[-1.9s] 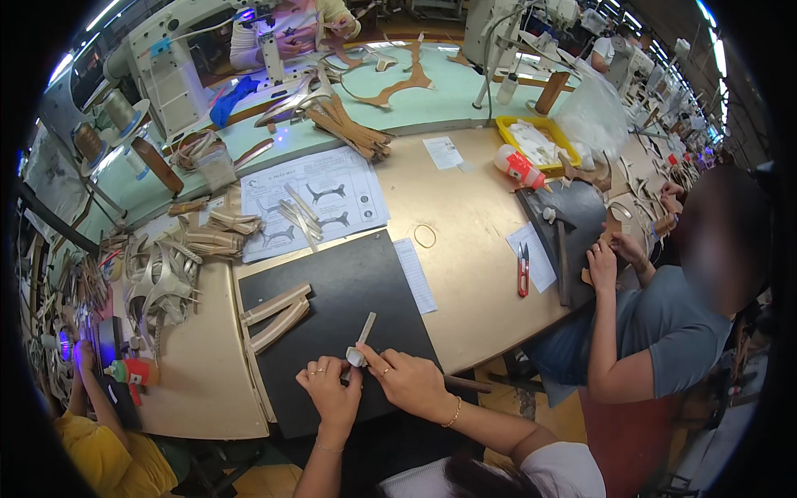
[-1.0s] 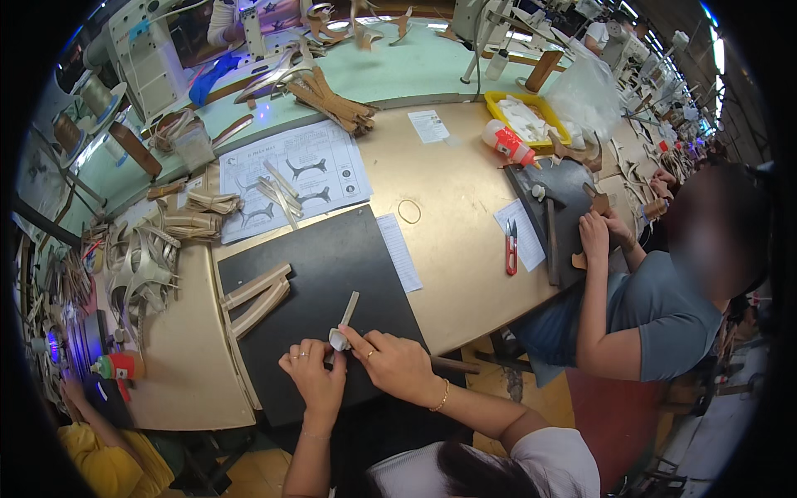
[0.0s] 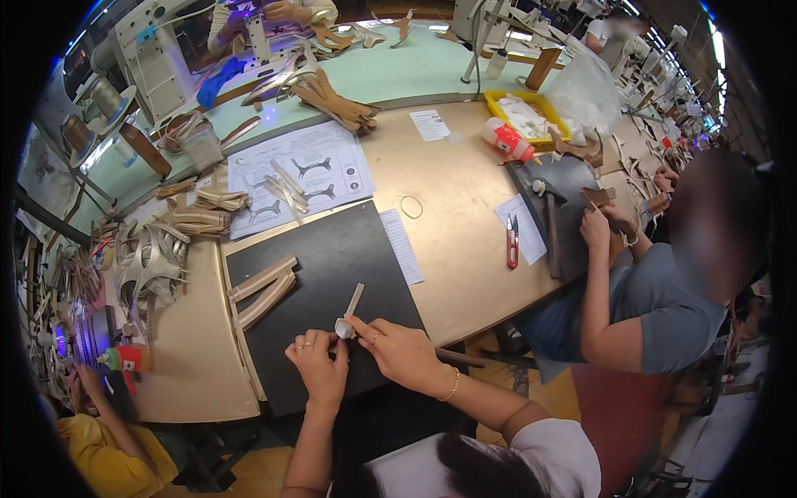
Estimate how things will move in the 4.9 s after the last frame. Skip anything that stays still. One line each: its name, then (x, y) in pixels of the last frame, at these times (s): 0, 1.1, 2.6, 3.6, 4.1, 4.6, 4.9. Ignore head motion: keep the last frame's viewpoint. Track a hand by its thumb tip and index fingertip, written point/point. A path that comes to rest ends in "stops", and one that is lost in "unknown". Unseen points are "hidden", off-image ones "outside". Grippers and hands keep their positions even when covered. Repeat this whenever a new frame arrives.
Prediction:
metal-headed hammer with wooden handle: (345, 327) (353, 333) (354, 329) (361, 333) (350, 341) (352, 338) (347, 342)
left hand: (341, 340)/(335, 340) (333, 338)/(327, 337) (352, 341)/(348, 342) (350, 346)/(346, 348) (349, 352)/(344, 352) (349, 356)/(343, 351) (347, 358)/(340, 350)

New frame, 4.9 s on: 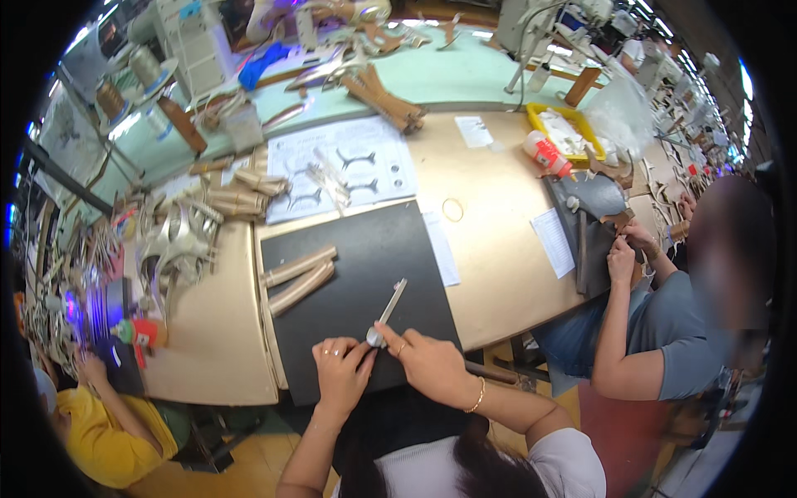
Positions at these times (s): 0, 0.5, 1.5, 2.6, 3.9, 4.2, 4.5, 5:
metal-headed hammer with wooden handle: (377, 337) (365, 338) (364, 333) (382, 330) (410, 311) (397, 306) (404, 285) (405, 270)
narrow beige leather strip: (389, 310) (369, 312) (366, 302) (395, 298) (396, 303) (397, 297) (395, 296) (398, 285)
left hand: (373, 353)/(369, 344) (356, 350)/(352, 348) (359, 346)/(359, 341) (376, 344)/(371, 343) (381, 351)/(378, 336) (387, 349)/(382, 328) (390, 342)/(385, 318) (390, 318)/(386, 306)
right hand: (393, 353)/(377, 324) (388, 355)/(368, 323) (391, 349)/(370, 317) (400, 344)/(384, 314) (415, 331)/(403, 295) (408, 325)/(394, 292) (412, 307)/(399, 275) (417, 290)/(407, 259)

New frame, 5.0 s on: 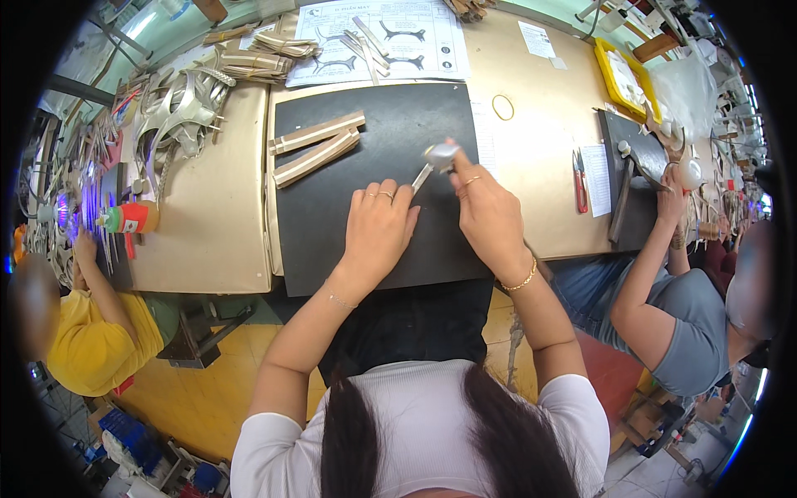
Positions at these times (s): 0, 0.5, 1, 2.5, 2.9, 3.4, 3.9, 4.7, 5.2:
metal-headed hammer with wooden handle: (442, 156) (448, 149) (439, 170) (418, 190) stops
narrow beige leather strip: (422, 177) (427, 169) (397, 199) (374, 28) (374, 28) (374, 28) (374, 26) hidden hidden
bunch of folded beige strips: (366, 49) (366, 49) (366, 49) (366, 49) (366, 49) (361, 55) (369, 59) (373, 70) (367, 71)
left hand: (411, 209)/(410, 194) (410, 201)/(413, 185) (394, 205)/(395, 190) (300, 172)/(308, 165) (359, 81)/(345, 76) (366, 77)/(351, 78) (341, 58)/(371, 34) (353, 78)/(363, 71) (357, 84)/(364, 65)
right hand: (450, 182)/(446, 145) (458, 172)/(456, 137) (451, 190)/(450, 160) (398, 101)/(418, 93) (425, 199)/(434, 181) (411, 208)/(427, 194) (412, 209)/(428, 195) (413, 206)/(428, 191) (414, 202)/(429, 187)

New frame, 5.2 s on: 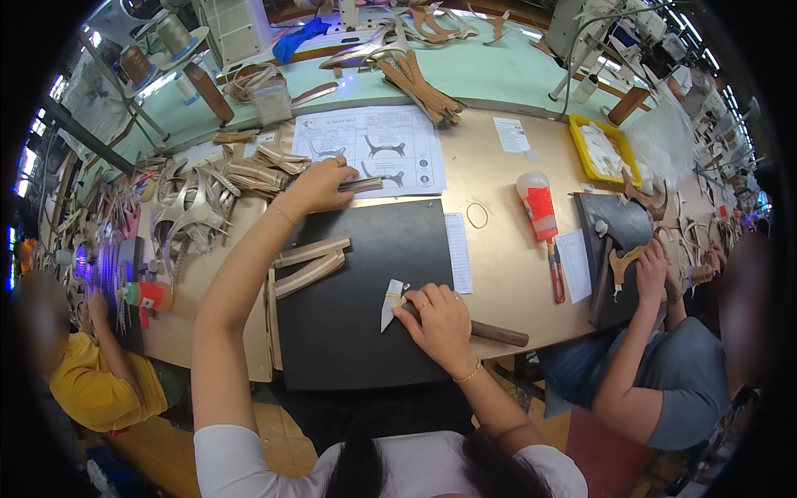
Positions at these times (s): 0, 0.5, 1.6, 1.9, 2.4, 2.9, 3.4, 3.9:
metal-headed hammer with wooden handle: (394, 303) (395, 303) (402, 310) (419, 309) (423, 309) (410, 303) (403, 300) (400, 300)
narrow beige leather strip: hidden hidden (304, 221) (352, 288) (387, 311) stops
left hand: (348, 196)/(354, 176) (324, 246)/(321, 233) (303, 222)/(307, 215) (346, 285)/(350, 280) (386, 310)/(388, 300) (386, 316)/(393, 307) stops
right hand: (397, 310)/(410, 296) (406, 320)/(412, 294) (411, 320)/(415, 306) (430, 317)/(430, 304) (437, 320)/(438, 307) (424, 316)/(425, 296) (416, 315)/(413, 288) (412, 315)/(410, 287)

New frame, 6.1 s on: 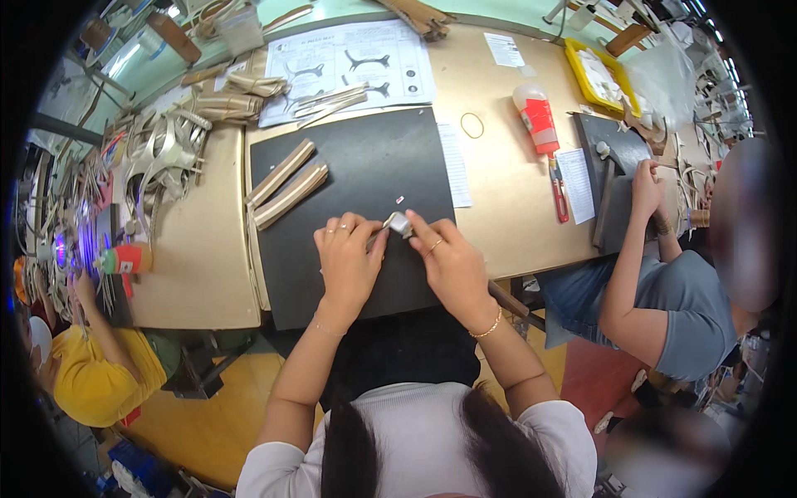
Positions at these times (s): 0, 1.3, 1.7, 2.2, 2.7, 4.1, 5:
metal-headed hammer with wooden handle: (400, 224) (403, 216) (403, 206) (397, 213) (394, 219) (396, 211) (390, 218)
narrow beige leather strip: (377, 233) (362, 241) (363, 245) (375, 235) (376, 237) (381, 230) (380, 228)
right hand: (411, 243)/(406, 213) (414, 232)/(410, 204) (416, 227)/(410, 194) (411, 232)/(406, 206) (408, 235)/(402, 202) (410, 230)/(405, 201) (403, 236)/(395, 205)

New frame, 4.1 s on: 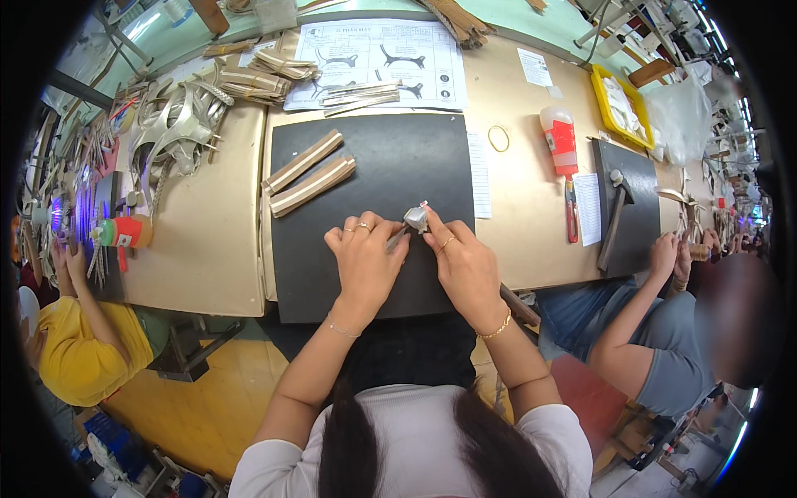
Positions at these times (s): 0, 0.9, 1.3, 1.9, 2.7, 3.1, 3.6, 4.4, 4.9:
metal-headed hammer with wooden handle: (417, 219) (411, 226) (412, 225) (410, 222) (410, 222) (406, 227) (401, 234) (399, 235) (405, 227)
left hand: (402, 233)/(397, 232) (397, 237)/(393, 236) (393, 241)/(388, 239) (398, 235)/(392, 233) (392, 239)/(387, 241) (390, 247)/(383, 242) stops
right hand: (428, 240)/(427, 210) (422, 245)/(418, 213) (422, 244)/(420, 214) (421, 239)/(418, 209) (419, 243)/(416, 211) (419, 247)/(414, 216) (417, 253)/(411, 219) (415, 251)/(409, 217) (415, 246)/(412, 216)

